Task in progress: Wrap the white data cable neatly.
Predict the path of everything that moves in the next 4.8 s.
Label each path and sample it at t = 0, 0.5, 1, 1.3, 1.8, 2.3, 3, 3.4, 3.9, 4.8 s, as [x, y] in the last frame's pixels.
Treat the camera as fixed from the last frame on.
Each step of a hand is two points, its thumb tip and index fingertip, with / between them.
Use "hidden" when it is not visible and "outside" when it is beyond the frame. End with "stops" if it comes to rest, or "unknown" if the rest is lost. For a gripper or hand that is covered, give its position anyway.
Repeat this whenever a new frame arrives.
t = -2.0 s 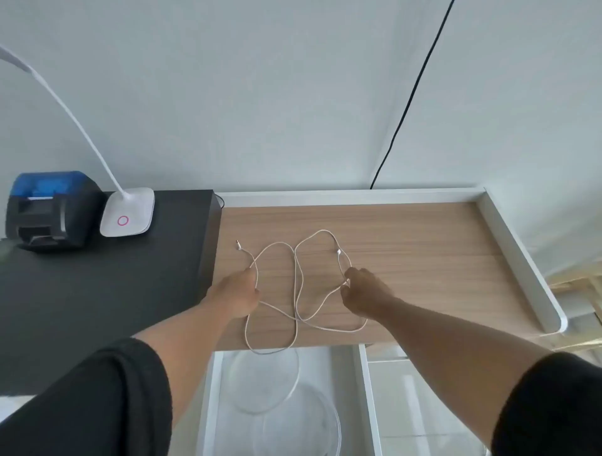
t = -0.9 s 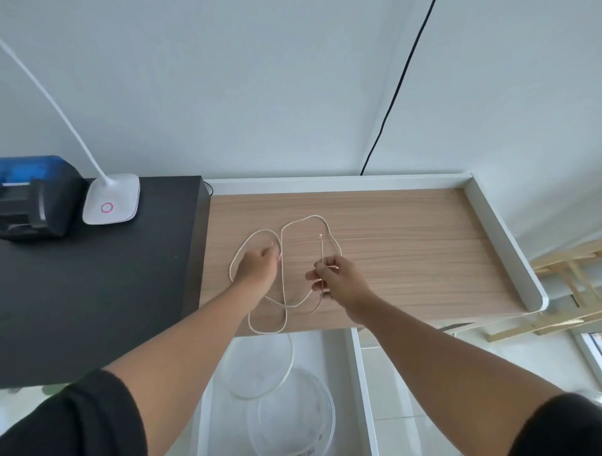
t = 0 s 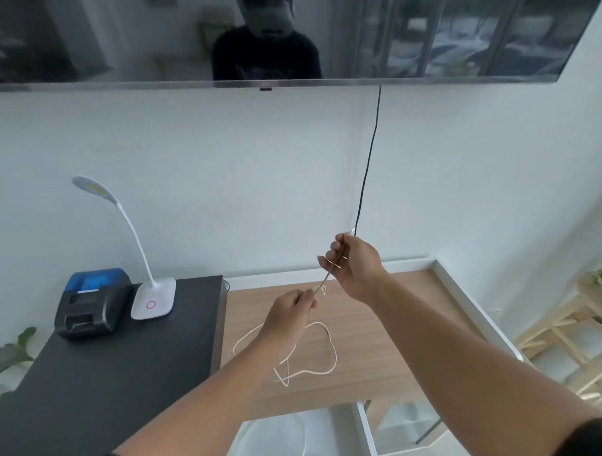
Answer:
white data cable: [293, 350] [290, 327] [285, 334] [296, 329] [281, 329] [272, 311] [292, 327] [272, 312] [311, 238] [319, 233]
left hand: [307, 290]/[314, 309] [293, 244]/[295, 260] [312, 237]/[311, 267] [305, 253]/[307, 282] [307, 226]/[298, 251] [314, 208]/[305, 238] [312, 247]/[301, 278] [313, 222]/[299, 246] [304, 230]/[298, 258] [307, 204]/[301, 238]
right hand: [342, 240]/[335, 241] [318, 249]/[318, 270] [360, 241]/[342, 250] [344, 225]/[325, 219] [329, 223]/[321, 247] [343, 245]/[332, 263] [342, 201]/[316, 210] [320, 261]/[312, 289] [332, 249]/[324, 233] [317, 239]/[306, 257]

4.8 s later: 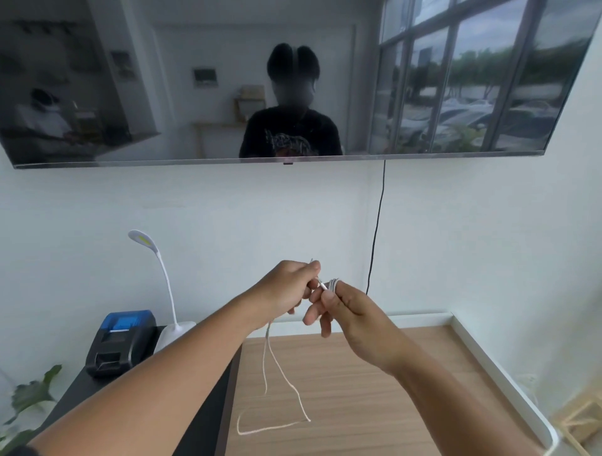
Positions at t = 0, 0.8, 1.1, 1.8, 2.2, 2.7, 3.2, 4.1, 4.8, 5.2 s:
white data cable: [327, 287] [330, 274] [336, 284] [342, 288] [339, 278] [336, 262] [365, 264] [327, 285] [339, 275] [332, 307]
left hand: [318, 261]/[312, 290] [316, 269]/[321, 293] [315, 289]/[322, 313] [309, 288]/[302, 293] [319, 247]/[321, 267] [321, 249]/[323, 265] [311, 281]/[318, 300] [320, 265]/[315, 275] [304, 309]/[303, 324] [310, 276]/[303, 283]
right hand: [325, 291]/[317, 308] [327, 274]/[310, 287] [342, 275]/[322, 270] [345, 258]/[329, 272] [338, 267]/[324, 285] [333, 260]/[312, 267] [368, 243]/[350, 244] [320, 290]/[314, 305] [334, 253]/[319, 249] [318, 306]/[321, 339]

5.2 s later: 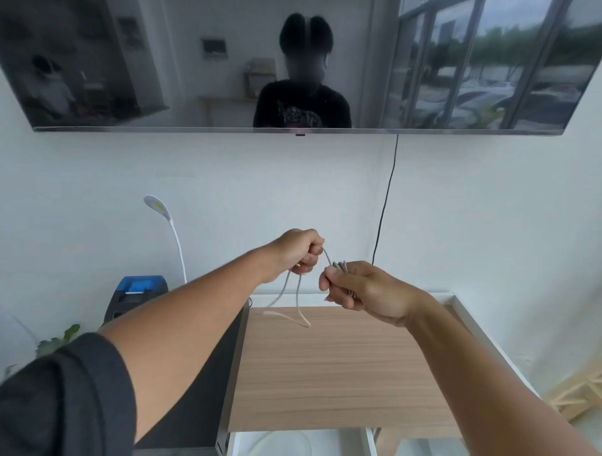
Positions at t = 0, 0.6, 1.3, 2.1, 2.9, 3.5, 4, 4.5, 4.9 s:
white data cable: [339, 271] [348, 247] [337, 272] [348, 244] [334, 231] [347, 259] [330, 262] [343, 265] [350, 266]
left hand: [319, 242]/[312, 247] [316, 264]/[316, 277] [319, 250]/[316, 261] [303, 294]/[317, 300] [326, 254]/[326, 270] [330, 249]/[322, 266] [309, 268]/[312, 275] [319, 264]/[314, 282] [323, 277]/[319, 297]
right hand: [325, 269]/[327, 299] [350, 233]/[336, 222] [326, 271]/[314, 293] [356, 214]/[342, 211] [342, 195]/[336, 206] [349, 262]/[335, 261] [317, 256]/[317, 280] [347, 256]/[328, 255] [347, 240]/[324, 241]

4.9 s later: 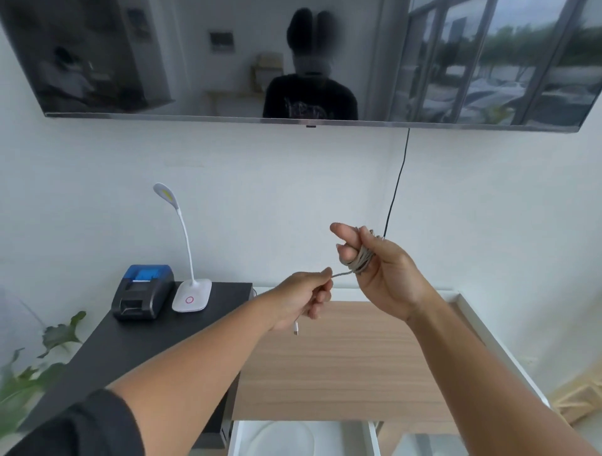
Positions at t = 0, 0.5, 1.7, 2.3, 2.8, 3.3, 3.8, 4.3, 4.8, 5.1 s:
white data cable: [360, 258] [346, 293] [348, 321] [339, 316] [339, 307] [335, 308] [336, 312] [338, 311] [331, 313] [330, 314]
left hand: [332, 268]/[328, 288] [334, 270]/[339, 285] [342, 298]/[329, 311] [336, 293]/[339, 278] [331, 291]/[343, 297] [327, 292]/[338, 293] [325, 295]/[330, 294] [322, 294]/[333, 304] [314, 296]/[325, 304] [314, 297]/[325, 303]
right hand: [359, 231]/[334, 231] [340, 306]/[323, 313] [341, 292]/[322, 312] [340, 288]/[334, 314] [349, 293]/[332, 303] [346, 308]/[333, 302] [347, 309]/[352, 309] [346, 314]/[340, 314] [341, 315]/[339, 313] [346, 315]/[341, 310]

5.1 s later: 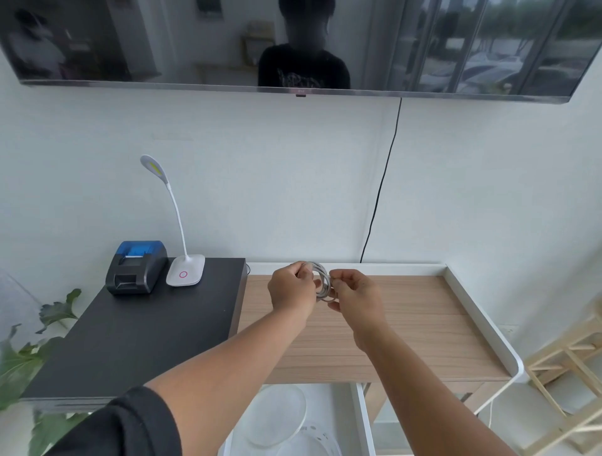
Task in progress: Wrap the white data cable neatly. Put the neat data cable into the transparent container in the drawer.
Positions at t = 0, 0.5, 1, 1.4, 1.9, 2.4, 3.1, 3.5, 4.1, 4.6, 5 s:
white data cable: [320, 281] [322, 305] [320, 310] [318, 307] [320, 307] [309, 341] outside outside outside outside [302, 452]
left hand: [304, 265]/[315, 271] [312, 287]/[318, 288] [312, 296]/[315, 296] [308, 297]/[312, 295] [308, 297]/[315, 303] [300, 329]/[308, 325] outside/[302, 453] outside outside outside [251, 448]/[255, 453]
right hand: [335, 282]/[330, 278] [323, 291]/[314, 303] [322, 300]/[317, 301] [321, 301]/[320, 301] [325, 299]/[319, 300] [312, 336]/[314, 334] [315, 453]/[316, 449] outside outside outside [333, 412]/[326, 418]

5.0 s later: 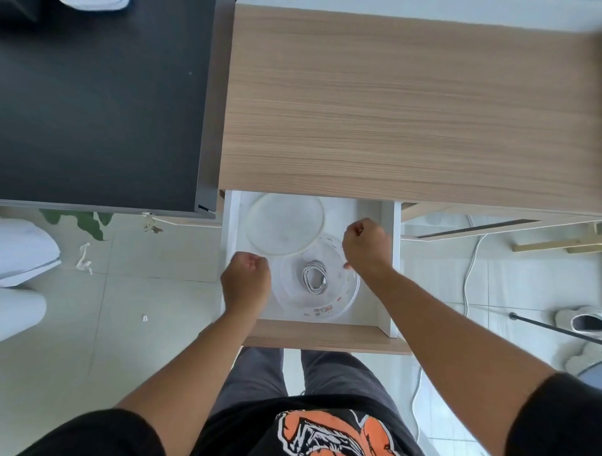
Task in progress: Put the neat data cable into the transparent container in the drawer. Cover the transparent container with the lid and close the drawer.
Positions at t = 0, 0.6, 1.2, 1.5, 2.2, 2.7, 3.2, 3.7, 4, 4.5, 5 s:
round translucent plastic lid: [285, 223] [294, 232] [314, 268] [315, 267] [317, 271] stops
left hand: [256, 260]/[260, 265] [277, 255]/[260, 258] [293, 290]/[273, 281] [298, 293]/[267, 263] [303, 277]/[275, 244] [302, 279]/[283, 233] [302, 280]/[284, 241] [301, 276]/[262, 254] [302, 280]/[263, 291] [298, 281]/[269, 278] [299, 277]/[268, 275]
right hand: [359, 232]/[349, 236] [334, 227]/[338, 230] [347, 280]/[355, 278] [345, 280]/[374, 259] [345, 275]/[359, 259] [347, 276]/[361, 264] [346, 275]/[355, 276] [334, 271]/[331, 221] [336, 274]/[329, 231] [325, 325]/[330, 249] [328, 321]/[327, 270]

